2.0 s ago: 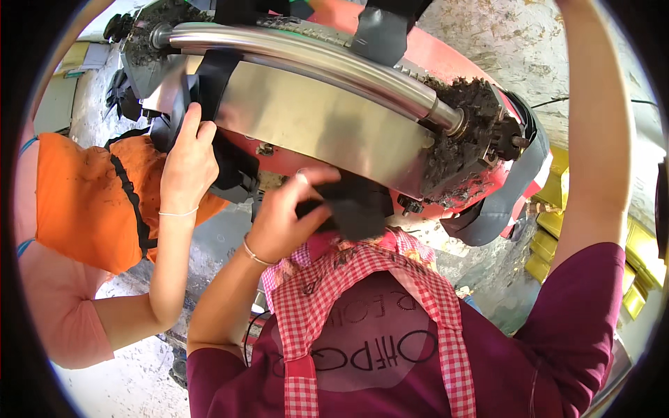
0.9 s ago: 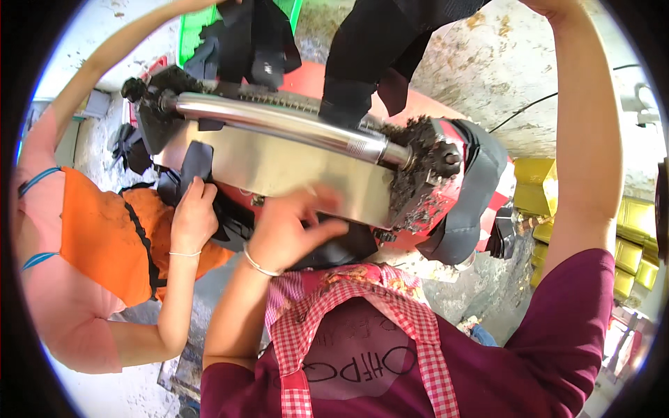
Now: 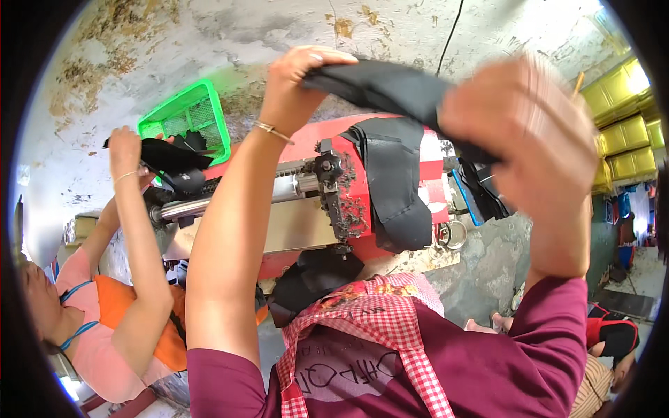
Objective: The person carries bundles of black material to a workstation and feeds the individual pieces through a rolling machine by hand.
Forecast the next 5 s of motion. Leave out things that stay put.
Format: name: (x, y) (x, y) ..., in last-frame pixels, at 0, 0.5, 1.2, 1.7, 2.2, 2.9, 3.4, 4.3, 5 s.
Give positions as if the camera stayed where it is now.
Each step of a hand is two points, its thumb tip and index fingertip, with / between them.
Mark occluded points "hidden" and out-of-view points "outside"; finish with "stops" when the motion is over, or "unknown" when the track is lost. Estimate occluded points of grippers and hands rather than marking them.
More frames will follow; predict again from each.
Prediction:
bundle of black material pieces: (392, 91) (394, 163) (396, 172) stops
left hand: (337, 73)/(351, 60) (281, 107)/(295, 67) (312, 288)/(295, 268) (336, 290)/(324, 263) (331, 286)/(331, 269) (323, 285)/(328, 268) (323, 282)/(325, 268) (324, 279)/(323, 263) (186, 299)/(188, 294)
right hand: (471, 131)/(459, 109) (388, 231)/(373, 201) (335, 180)/(327, 151) (214, 218)/(202, 178) (236, 196)/(248, 167) (261, 191)/(267, 166) (273, 188)/(279, 160) (259, 180)/(281, 130) unknown

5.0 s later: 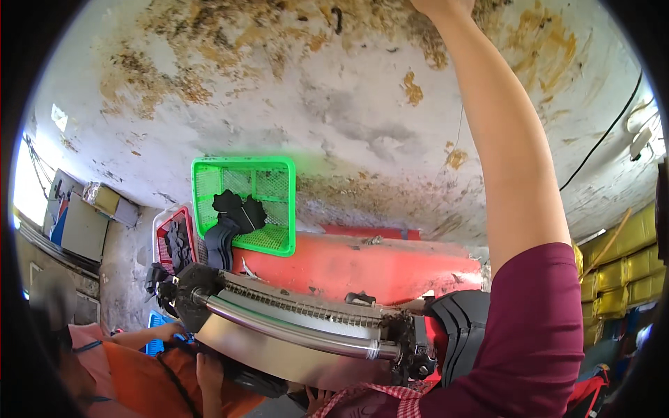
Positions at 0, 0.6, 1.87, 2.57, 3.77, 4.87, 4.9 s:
black material piece: hidden hidden hidden hidden (332, 380) (336, 305) (333, 306)
left hand: (198, 359)/(200, 357) (340, 383)/(345, 370) (489, 403)/(520, 354) outside/(368, 407) (323, 377)/(307, 359) (337, 412)/(331, 405) (335, 409)/(329, 402)
right hand: outside (399, 77)/(397, 87) (510, 402)/(501, 382) (564, 335)/(557, 330) (346, 314)/(344, 311) (342, 234)/(322, 245) (342, 234)/(322, 245)

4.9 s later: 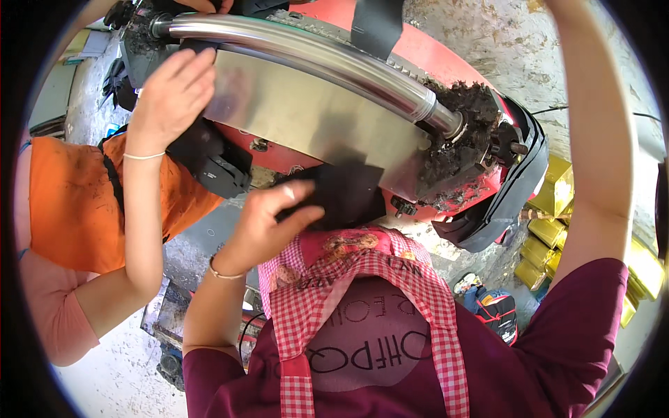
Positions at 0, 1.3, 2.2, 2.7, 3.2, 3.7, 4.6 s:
black material piece: (376, 25) (356, 15) hidden hidden hidden hidden hidden
black material piece: hidden (315, 170) (345, 67) (362, 16) (341, 16) (345, 25) hidden
black material piece: hidden hidden hidden hidden (323, 152) (335, 141) (375, 27)
left hand: (321, 216)/(314, 200) (310, 173)/(303, 154) (322, 208)/(320, 191) (334, 204)/(344, 185) (303, 158)/(291, 126) (324, 137)/(298, 108) (307, 202)/(307, 193)

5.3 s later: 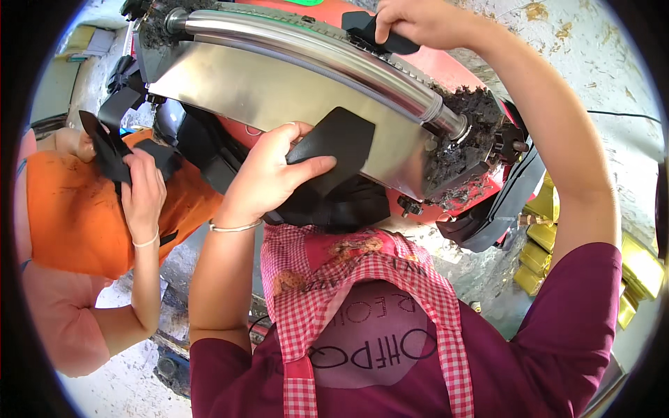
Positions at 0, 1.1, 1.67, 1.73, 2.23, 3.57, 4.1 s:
black material piece: (330, 155) (400, 36) hidden hidden hidden hidden hidden
black material piece: hidden (345, 201) (331, 138) (331, 139) (382, 44) hidden hidden
black material piece: hidden hidden hidden hidden hidden (352, 212) (336, 133)
left hand: (335, 163)/(323, 145) (334, 232)/(322, 226) (328, 177)/(313, 152) (318, 201)/(307, 181) (322, 217)/(332, 207) (328, 209)/(334, 190) (308, 205)/(296, 190)
right hand: (392, 32)/(384, 36) outside (389, 60)/(389, 56) (392, 50)/(390, 45) outside outside (384, 36)/(385, 30)

